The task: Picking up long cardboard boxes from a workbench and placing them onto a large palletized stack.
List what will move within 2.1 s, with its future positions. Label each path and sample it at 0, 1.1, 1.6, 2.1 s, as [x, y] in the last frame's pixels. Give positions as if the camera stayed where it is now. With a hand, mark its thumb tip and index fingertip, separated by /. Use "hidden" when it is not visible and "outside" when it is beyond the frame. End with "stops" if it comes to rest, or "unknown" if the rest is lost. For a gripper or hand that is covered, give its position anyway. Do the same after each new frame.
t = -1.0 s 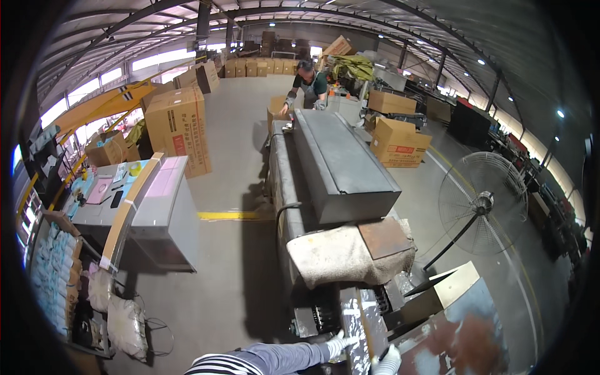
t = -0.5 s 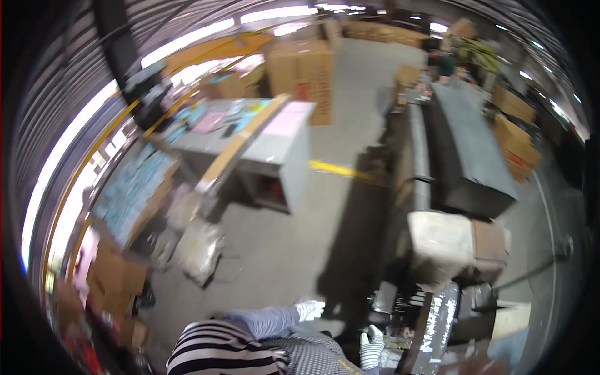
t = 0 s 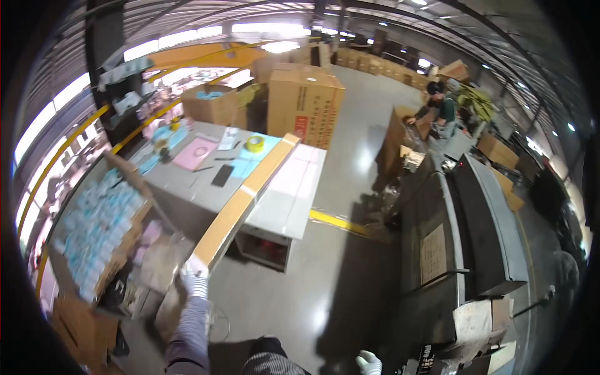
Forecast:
long brown plastic-wrapped cardboard box: [244, 200] [339, 251] outside hidden
left hand: [206, 266]/[202, 260] [324, 263]/[342, 263] outside outside
right hand: [361, 360]/[364, 353] [344, 374]/[366, 344] unknown

